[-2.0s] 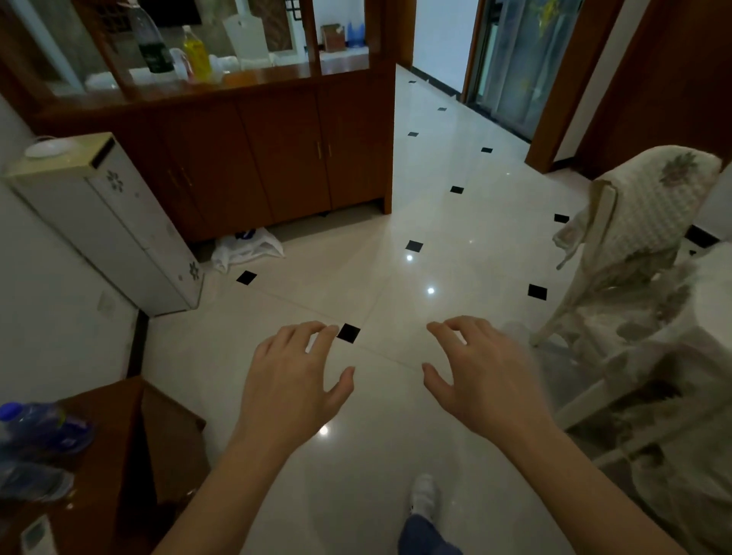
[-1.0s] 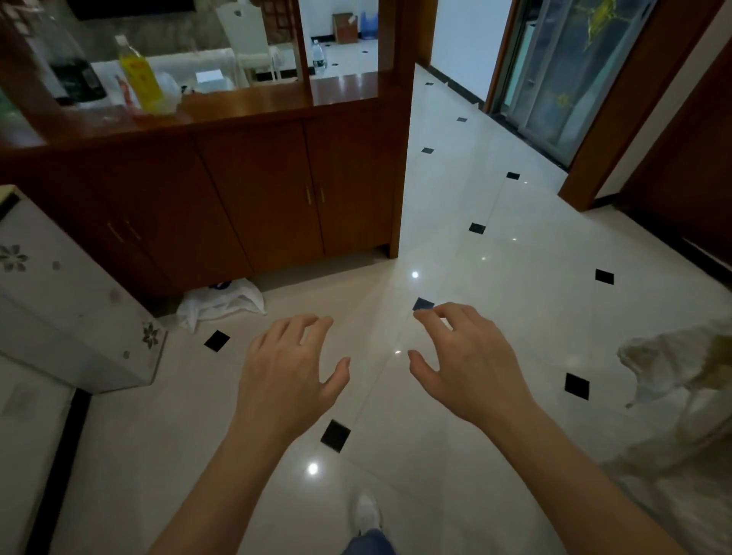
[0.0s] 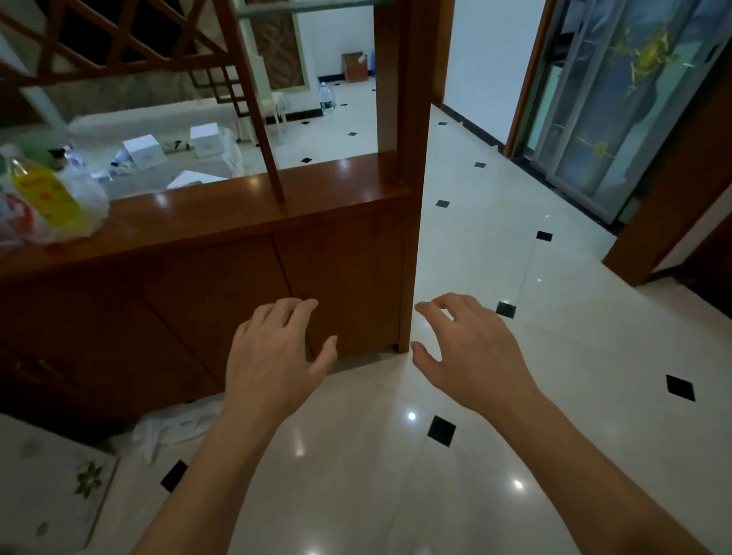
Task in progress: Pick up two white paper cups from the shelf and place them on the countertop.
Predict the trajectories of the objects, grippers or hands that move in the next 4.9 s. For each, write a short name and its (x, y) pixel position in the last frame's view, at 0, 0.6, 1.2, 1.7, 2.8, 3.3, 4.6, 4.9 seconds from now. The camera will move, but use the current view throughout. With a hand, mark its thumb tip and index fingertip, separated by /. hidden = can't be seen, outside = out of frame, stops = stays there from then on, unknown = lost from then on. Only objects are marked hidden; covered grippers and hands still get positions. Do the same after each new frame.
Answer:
white paper cup: hidden hidden hidden hidden outside outside outside (265, 54)
white paper cup: hidden hidden hidden hidden outside outside outside (332, 31)
left hand: (334, 336)/(313, 302) (330, 226)/(313, 211) (318, 153)/(305, 141) (302, 41)/(287, 22) outside outside outside (282, 45)/(254, 24)
right hand: (419, 347)/(428, 315) (378, 227)/(382, 211) (351, 160)/(357, 151) (343, 58)/(344, 38) outside outside outside (321, 36)/(330, 12)

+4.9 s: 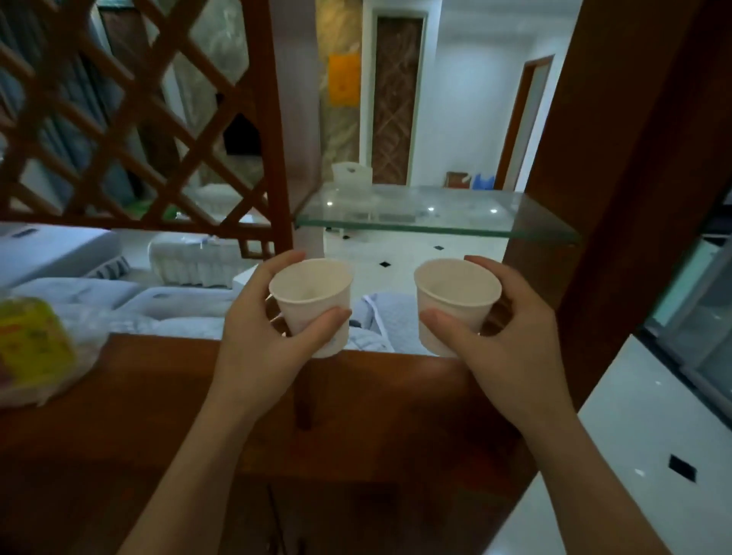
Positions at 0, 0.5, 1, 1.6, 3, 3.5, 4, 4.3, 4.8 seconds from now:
white paper cup: (313, 304) (131, 427) outside hidden hidden hidden hidden hidden hidden
white paper cup: (454, 303) (256, 387) outside hidden hidden hidden hidden hidden hidden
left hand: (342, 319)/(310, 255) (163, 429)/(120, 371) outside unknown
right hand: (428, 323)/(458, 259) (226, 413)/(269, 339) outside unknown

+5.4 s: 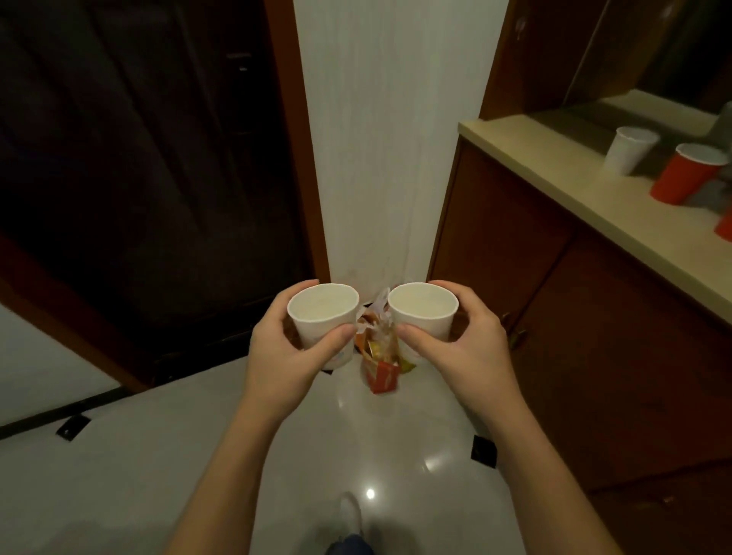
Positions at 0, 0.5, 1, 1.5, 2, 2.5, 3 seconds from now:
white paper cup: (325, 323) (374, 175) (486, 108) (535, 94) (551, 98) stops
white paper cup: (422, 320) (446, 191) (537, 123) (572, 115) (583, 112) stops
left hand: (353, 332)/(320, 280) (390, 196)/(377, 170) (492, 130)/(486, 107) (539, 114)/(538, 98) (551, 121)/(554, 103) (545, 123)/(546, 103) (519, 136)/(520, 129)
right hand: (399, 330)/(428, 282) (430, 197)/(460, 180) (519, 132)/(551, 119) (552, 128)/(583, 116) (564, 123)/(596, 116) (557, 138)/(599, 127) (548, 154)/(574, 150)

